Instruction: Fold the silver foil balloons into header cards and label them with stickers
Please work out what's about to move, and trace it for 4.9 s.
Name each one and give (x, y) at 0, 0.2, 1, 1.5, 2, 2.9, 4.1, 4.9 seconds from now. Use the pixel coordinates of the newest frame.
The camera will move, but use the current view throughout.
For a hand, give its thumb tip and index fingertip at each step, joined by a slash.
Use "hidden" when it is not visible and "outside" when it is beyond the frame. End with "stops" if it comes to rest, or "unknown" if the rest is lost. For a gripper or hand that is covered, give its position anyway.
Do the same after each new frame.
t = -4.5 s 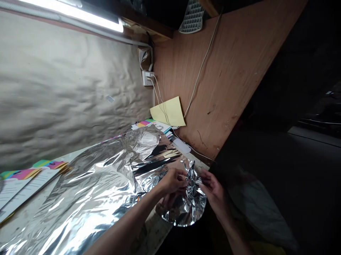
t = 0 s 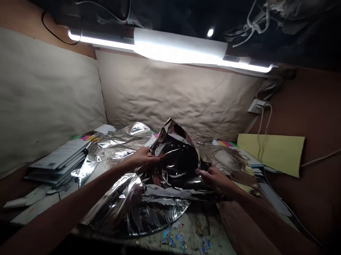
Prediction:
silver foil balloon: (176, 163) (175, 170) (176, 174) (176, 161) (178, 198) (177, 195) (178, 216) (178, 188)
left hand: (157, 160)/(153, 163) (161, 165)/(159, 150) (167, 161)/(165, 141) (167, 150)/(161, 155) (167, 229)/(173, 214) (158, 201)/(159, 209) (152, 225)/(167, 216) (154, 160)/(154, 182)
right hand: (198, 171)/(204, 183) (195, 172)/(197, 176) (179, 153)/(181, 154) (174, 143)/(175, 132) (195, 206)/(188, 202) (203, 208)/(201, 191) (208, 247)/(197, 223) (196, 179)/(202, 193)

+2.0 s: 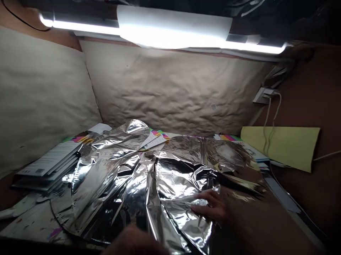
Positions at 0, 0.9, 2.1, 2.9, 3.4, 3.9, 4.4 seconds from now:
silver foil balloon: (178, 202) (178, 196) (179, 219) (179, 188) (181, 189) (176, 193) (172, 219)
left hand: (165, 243)/(172, 221) (157, 205)/(158, 212) (151, 230)/(167, 220) (151, 160)/(152, 184) (173, 193)/(171, 173) (175, 198)/(171, 176) (166, 198)/(174, 185)
right hand: (197, 209)/(190, 204) (206, 209)/(203, 190) (213, 252)/(200, 227) (197, 178)/(204, 192) (195, 180)/(204, 192) (181, 202)/(178, 181) outside/(182, 226)

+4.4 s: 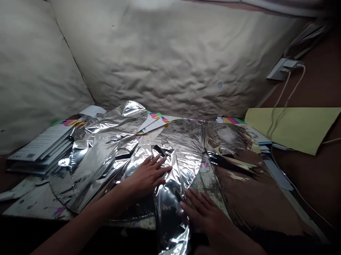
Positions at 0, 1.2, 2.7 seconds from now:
silver foil balloon: (172, 198) (177, 188) (180, 177)
left hand: (165, 180)/(173, 167) (164, 202)/(173, 180) (171, 178)/(161, 155)
right hand: (194, 251)/(181, 206) (187, 199)/(181, 181) (189, 181)/(196, 162)

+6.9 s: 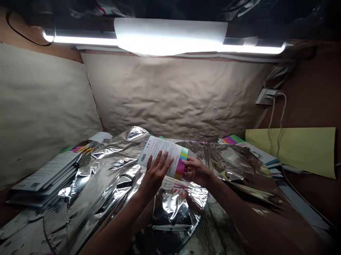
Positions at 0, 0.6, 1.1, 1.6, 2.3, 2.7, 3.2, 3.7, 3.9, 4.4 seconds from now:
silver foil balloon: (172, 209) (172, 209) (172, 209) (180, 193) (190, 171) hidden hidden hidden hidden hidden
white header card sleeve with rainbow top: (164, 157) (161, 170) (142, 158) (163, 177) (163, 183) (154, 171) (147, 163) (177, 217) (178, 225) (180, 234)
left hand: (161, 169)/(172, 158) (170, 187)/(178, 160) (156, 166)/(151, 144) (169, 196)/(169, 157) (173, 203)/(174, 162) (171, 183)/(169, 155) (170, 172)/(152, 148) (177, 182)/(176, 166) (174, 187)/(174, 184) (168, 191)/(175, 193)
right hand: (182, 161)/(177, 157) (175, 172)/(170, 172) (178, 201)/(171, 179) unknown

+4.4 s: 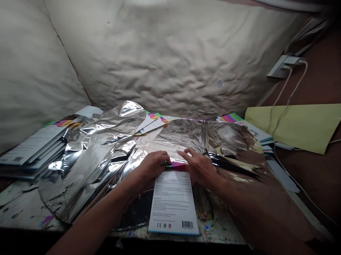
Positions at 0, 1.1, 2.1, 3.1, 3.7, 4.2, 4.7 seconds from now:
white header card sleeve with rainbow top: (173, 198) (170, 204) (168, 202) (164, 206) (176, 177) (34, 126) (39, 139)
left hand: (164, 164)/(171, 166) (167, 173)/(170, 165) (179, 165)/(175, 167) (180, 174)/(176, 171) (179, 159)/(177, 152) (40, 123)/(22, 105) (59, 138)/(41, 127)
right hand: (186, 162)/(178, 157) (178, 172)/(179, 170) (181, 166)/(179, 164) (186, 169)/(185, 166) (195, 152)/(191, 158) (188, 155)/(189, 144) (184, 160)/(184, 149)

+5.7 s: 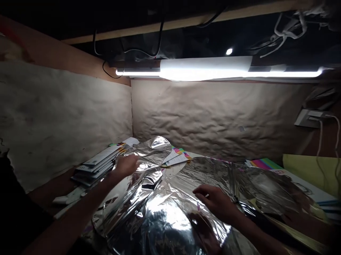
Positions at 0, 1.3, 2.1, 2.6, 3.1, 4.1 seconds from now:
silver foil balloon: (144, 188) (135, 179) (167, 177) (181, 208) (190, 215) (199, 208)
left hand: (139, 164)/(138, 161) (137, 162)/(135, 158) (138, 200)/(142, 190) (164, 193)/(171, 181) (150, 199)/(156, 184) outside
right hand: (195, 194)/(192, 196) (158, 152)/(157, 153) (200, 151)/(201, 156) (225, 174)/(230, 182) (236, 178)/(239, 169) unknown

